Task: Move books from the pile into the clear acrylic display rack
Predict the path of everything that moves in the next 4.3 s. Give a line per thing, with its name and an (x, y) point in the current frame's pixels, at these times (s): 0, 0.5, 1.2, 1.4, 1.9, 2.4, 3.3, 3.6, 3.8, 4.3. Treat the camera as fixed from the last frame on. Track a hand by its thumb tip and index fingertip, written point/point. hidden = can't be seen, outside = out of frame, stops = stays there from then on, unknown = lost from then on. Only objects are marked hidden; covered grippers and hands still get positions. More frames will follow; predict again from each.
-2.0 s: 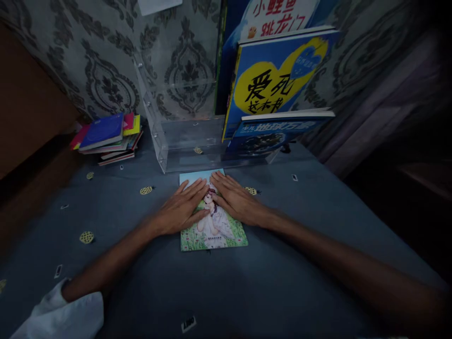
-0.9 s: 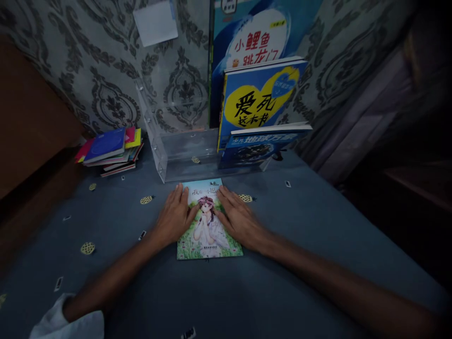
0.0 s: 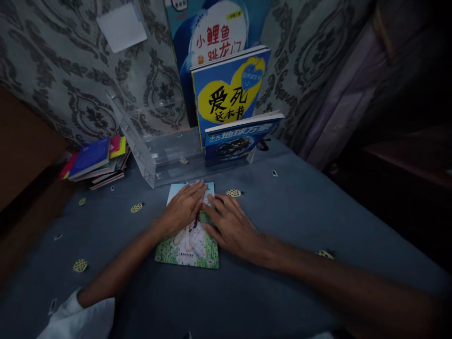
paperback with illustrated girl cover and green back: (189, 223) (190, 223) (170, 212) (170, 211) (166, 205) (167, 206) (180, 226) (179, 223) (176, 222) (171, 217)
left hand: (202, 199)/(208, 187) (227, 219)/(218, 190) (176, 239)/(208, 218) (175, 238)/(206, 218) (182, 229)/(200, 212) (192, 218)/(197, 206) (159, 226)/(159, 217) (161, 225)/(161, 217) (155, 217)/(157, 209) (148, 203)/(153, 194)
right hand: (204, 222)/(201, 207) (217, 195)/(207, 189) (211, 206)/(200, 203) (210, 207)/(198, 205) (208, 212)/(195, 208) (210, 211)/(194, 204) (212, 204)/(200, 199) (203, 209)/(192, 203) (195, 211)/(186, 206) (188, 209)/(181, 202)

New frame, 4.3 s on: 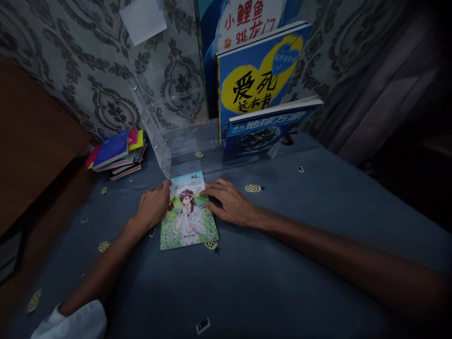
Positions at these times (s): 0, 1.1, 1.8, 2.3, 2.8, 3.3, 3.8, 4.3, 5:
paperback with illustrated girl cover and green back: (187, 209) (187, 209) (187, 209) (182, 218) (186, 219) (191, 195) (189, 202) (212, 229) (212, 223)
left hand: (165, 194)/(170, 186) (194, 198)/(207, 189) (173, 208)/(174, 194) (159, 192)/(160, 188) (142, 188)/(164, 189) (188, 202)/(185, 186) unknown
right hand: (205, 202)/(198, 195) (212, 195)/(201, 189) (206, 203)/(200, 195) (204, 222)/(195, 207) (204, 211)/(194, 201) (217, 198)/(215, 183) (224, 197)/(208, 188) (219, 240)/(198, 230) (247, 228)/(227, 212)

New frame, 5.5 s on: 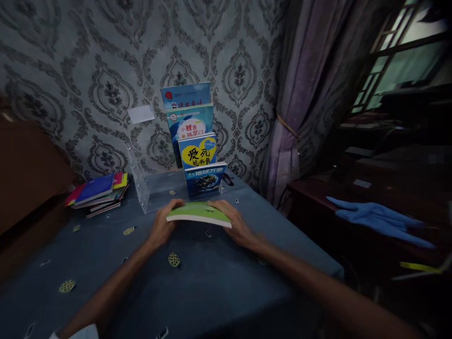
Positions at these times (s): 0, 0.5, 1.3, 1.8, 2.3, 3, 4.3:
paperback with illustrated girl cover and green back: (198, 213) (205, 174) (203, 177) stops
left hand: (181, 214)/(185, 203) (190, 178)/(190, 172) (190, 180)/(186, 174) (188, 178)/(188, 175) (188, 179)/(187, 175) (188, 178)/(187, 177) (188, 182)/(187, 180)
right hand: (214, 216)/(204, 204) (219, 172)/(219, 175) (220, 176)/(217, 168) (220, 175)/(215, 167) (220, 174)/(214, 167) (220, 173)/(214, 171) (222, 176)/(217, 172)

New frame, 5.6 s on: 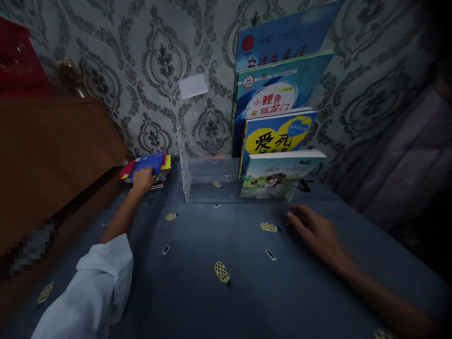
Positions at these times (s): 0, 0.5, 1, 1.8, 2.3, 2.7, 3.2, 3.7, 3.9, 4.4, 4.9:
thin blue booklet with white lettering: (147, 166) (149, 198) (196, 252) (211, 260) (212, 259) (210, 259) (211, 267) (210, 261) (210, 260) (209, 262) (209, 266)
left hand: (154, 174)/(153, 171) (153, 213)/(157, 211) (211, 281)/(217, 267) (201, 230)/(204, 219) (197, 231)/(197, 220) (201, 242)/(201, 223) (219, 320)/(223, 271) (212, 250)/(214, 227) (216, 237)/(218, 219) (217, 242)/(230, 236) (223, 314)/(251, 311)
right hand: (287, 213)/(284, 209) (285, 216)/(280, 213) (257, 232)/(248, 230) (209, 240)/(201, 227) (222, 235)/(218, 221) (222, 251)/(217, 231) (221, 251)/(217, 232) (223, 253)/(218, 234) (223, 254)/(218, 235) (236, 242)/(225, 220) (231, 249)/(221, 233)

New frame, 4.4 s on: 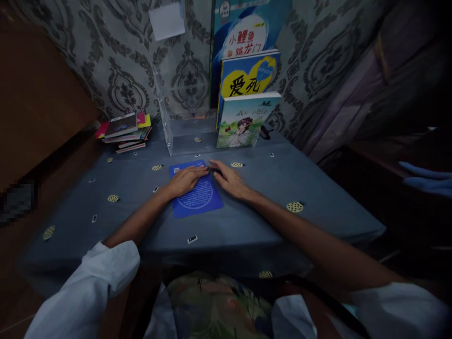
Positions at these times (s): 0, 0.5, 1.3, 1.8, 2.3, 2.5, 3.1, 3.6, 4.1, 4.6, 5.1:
thin blue booklet with white lettering: (194, 188) (194, 187) (194, 188) (194, 187) (195, 193) (195, 191) (202, 191) (203, 194) (208, 172) (220, 160) (244, 104)
left hand: (199, 178)/(210, 173) (205, 213)/(223, 208) (179, 198)/(183, 186) (185, 198)/(189, 192) (178, 168)/(172, 166) (178, 159)/(179, 156) (201, 150)/(204, 145) (202, 170)/(209, 162) (193, 156)/(188, 159) (204, 157)/(199, 161) (221, 112)/(219, 116)
right hand: (214, 174)/(206, 160) (210, 179)/(202, 171) (203, 189)/(200, 176) (204, 190)/(201, 178) (204, 192)/(200, 184) (195, 192)/(194, 173) (208, 181)/(216, 183) (211, 184)/(222, 184) (226, 160)/(230, 162) (228, 163)/(231, 173) (256, 113)/(255, 115)

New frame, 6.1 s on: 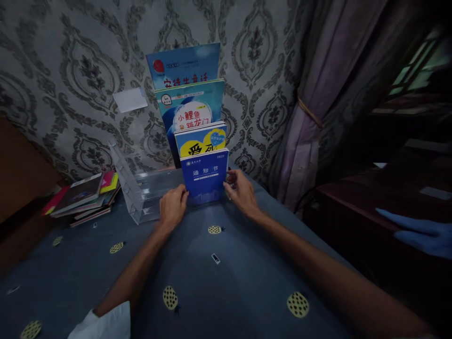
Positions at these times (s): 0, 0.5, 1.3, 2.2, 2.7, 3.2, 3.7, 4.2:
left hand: (186, 192)/(186, 195) (188, 193)/(186, 195) (187, 192)/(185, 194) (188, 198)/(185, 197) (152, 225)/(158, 215) (95, 199)/(87, 188) (92, 195)/(88, 197) (87, 221)/(92, 202)
right hand: (224, 183)/(225, 174) (226, 184)/(222, 170) (227, 185)/(222, 170) (229, 190)/(225, 176) (231, 203)/(228, 190) unknown

